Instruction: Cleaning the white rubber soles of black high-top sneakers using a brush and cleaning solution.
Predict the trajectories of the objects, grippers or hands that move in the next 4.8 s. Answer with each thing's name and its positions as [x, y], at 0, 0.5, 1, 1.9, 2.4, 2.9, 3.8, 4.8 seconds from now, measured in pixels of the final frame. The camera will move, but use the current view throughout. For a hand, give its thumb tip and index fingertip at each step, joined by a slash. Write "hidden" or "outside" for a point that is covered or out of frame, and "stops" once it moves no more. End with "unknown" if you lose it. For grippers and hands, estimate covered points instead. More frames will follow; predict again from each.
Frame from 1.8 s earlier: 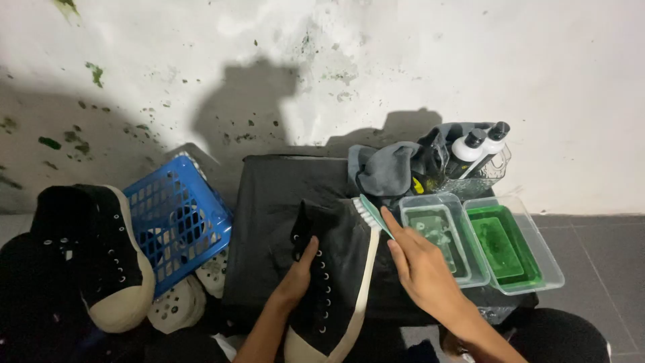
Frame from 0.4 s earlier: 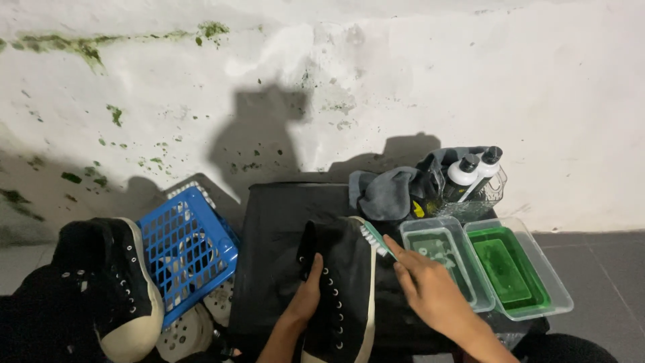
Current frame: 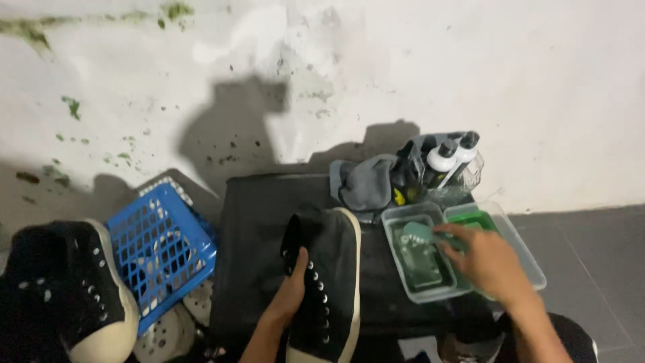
black high-top sneaker: [326, 290] [327, 298] [321, 299] [324, 302] stops
mint green scrub brush: [435, 237] [391, 232] [364, 249] [366, 242] [369, 236] [364, 265] [375, 255] [374, 250]
left hand: [301, 247]/[299, 245] [305, 250]/[305, 249] [298, 251]/[302, 253] [303, 251]/[309, 254] [299, 254]/[306, 253] [326, 248]/[312, 262] [324, 247]/[312, 269] [322, 246]/[314, 267]
right hand: [439, 250]/[431, 231] [408, 249]/[390, 224] [378, 277]/[368, 242] [381, 267]/[371, 234] [382, 258]/[372, 228] [376, 269]/[363, 257] [385, 261]/[385, 252] [380, 254]/[373, 242]

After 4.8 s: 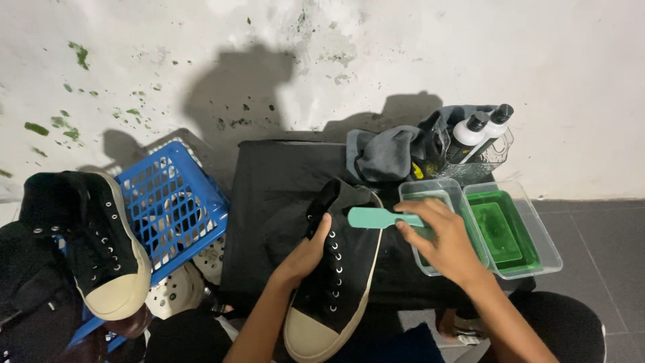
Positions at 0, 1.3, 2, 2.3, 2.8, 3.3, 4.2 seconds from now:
mint green scrub brush: [391, 219] [399, 223] [428, 215] [465, 207] [456, 218] [405, 220] [382, 232]
left hand: [337, 211]/[325, 233] [343, 215]/[329, 228] [343, 217]/[326, 230] [340, 216]/[326, 228] [344, 216]/[328, 228] [353, 211]/[336, 231] [350, 215]/[341, 245]
right hand: [397, 223]/[391, 211] [408, 226]/[403, 217] [439, 225]/[438, 212] [474, 216]/[477, 205] [463, 221]/[465, 214] [415, 228]/[410, 215] [389, 236]/[395, 231]

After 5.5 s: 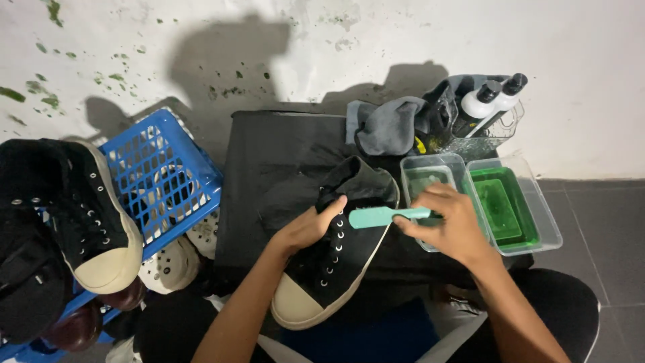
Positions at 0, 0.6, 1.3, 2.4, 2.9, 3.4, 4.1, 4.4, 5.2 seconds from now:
mint green scrub brush: [391, 215] [397, 198] [395, 196] [391, 191] [389, 193] [391, 202] [403, 211] [372, 252] [422, 178]
left hand: [354, 189]/[344, 210] [355, 211]/[352, 227] [365, 230]/[360, 220] [366, 218]/[357, 223] [369, 215]/[357, 223] [364, 212]/[350, 211] [346, 192]/[338, 194] [341, 195]/[330, 197] [338, 205]/[336, 200]
right hand: [395, 216]/[413, 216] [402, 201]/[424, 203] [400, 202]/[421, 207] [393, 198]/[411, 202] [392, 203]/[413, 207] [395, 209]/[414, 211] [403, 219]/[422, 219] [374, 254]/[395, 252] [374, 218]/[397, 192]

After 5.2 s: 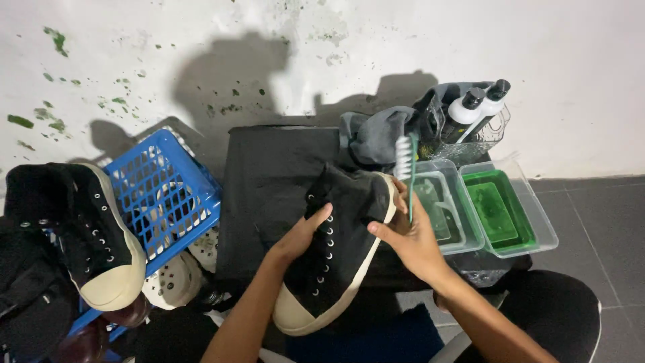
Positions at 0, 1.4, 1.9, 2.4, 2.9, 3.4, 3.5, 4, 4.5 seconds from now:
mint green scrub brush: [410, 182] [429, 164] [407, 162] [441, 193] [445, 183] [371, 208] [360, 215] [377, 189] [370, 197]
left hand: [331, 212]/[331, 207] [348, 222]/[327, 204] [339, 213]/[335, 204] [321, 199]/[331, 200] [320, 201]/[329, 196] [324, 201]/[329, 201] [320, 202]/[328, 203] [327, 202]/[331, 202] [327, 205]/[333, 203]
right hand: [365, 222]/[387, 196] [375, 221]/[411, 201] [414, 191]/[406, 190] [451, 193]/[466, 196] [461, 186]/[472, 199] [388, 218]/[395, 228] [375, 222]/[391, 231] [392, 201]/[407, 211] [379, 208]/[390, 217]

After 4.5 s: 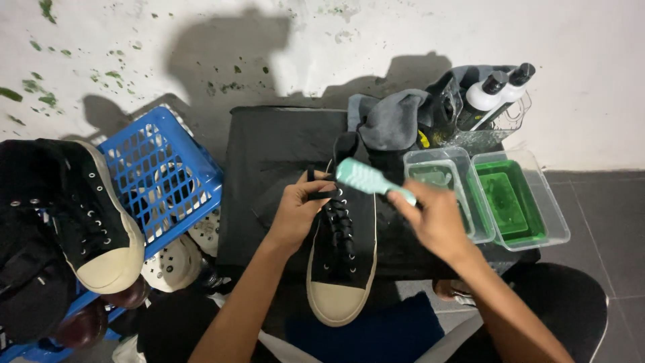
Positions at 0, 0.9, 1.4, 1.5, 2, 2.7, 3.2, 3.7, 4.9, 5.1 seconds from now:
black high-top sneaker: [344, 234] [329, 246] [330, 241] [328, 230] [330, 205] [303, 217] [297, 211] [307, 220] [309, 224] [311, 224]
mint green scrub brush: [380, 185] [375, 210] [415, 158] [422, 150] [437, 148] [398, 161] [407, 183] [416, 193] [433, 180] [404, 192]
left hand: [335, 192]/[342, 189] [308, 191]/[319, 181] [319, 188]/[323, 180] [323, 176]/[326, 168] [266, 211]/[258, 146] [391, 198]/[363, 197] [358, 155]/[350, 152] [352, 166]/[349, 157] [361, 185]/[369, 186] [352, 188]/[364, 188]
right hand: [389, 196]/[401, 205] [381, 217]/[401, 218] [370, 241]/[395, 190] [367, 239]/[395, 181] [368, 220]/[409, 183] [358, 219]/[383, 171] [431, 199]/[432, 205] [434, 195]/[441, 205] [451, 184]/[450, 195] [422, 192]/[432, 206]

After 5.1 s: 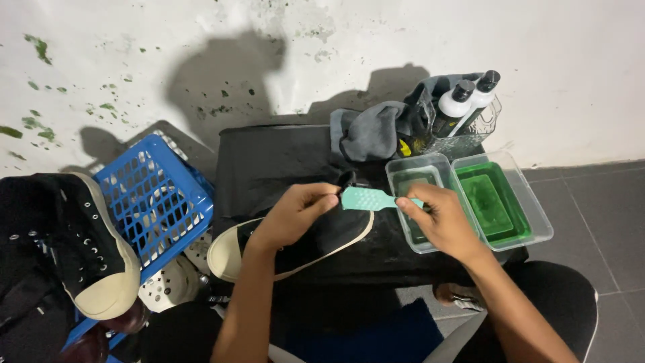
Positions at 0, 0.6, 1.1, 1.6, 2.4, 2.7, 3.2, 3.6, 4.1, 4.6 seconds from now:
black high-top sneaker: [295, 238] [293, 235] [293, 230] [291, 234] [282, 242] stops
mint green scrub brush: [383, 201] [377, 214] [370, 216] [367, 223] [360, 238] [357, 236] [383, 238] [386, 222] [404, 201] [434, 201]
left hand: [332, 200]/[344, 199] [326, 191]/[340, 189] [303, 177]/[314, 173] [332, 184]/[339, 193] [340, 185]/[314, 204] [337, 185]/[314, 204] [351, 202]/[341, 212] [370, 215]/[342, 219] [335, 202]/[324, 226] [334, 214]/[330, 231]
right hand: [399, 200]/[410, 213] [393, 215]/[416, 230] [383, 216]/[409, 240] [367, 238]/[362, 249] [361, 255]/[358, 266] [360, 249]/[356, 258] [386, 249]/[378, 262] [376, 248]/[377, 226] [419, 220]/[411, 202] [443, 215]/[439, 203]

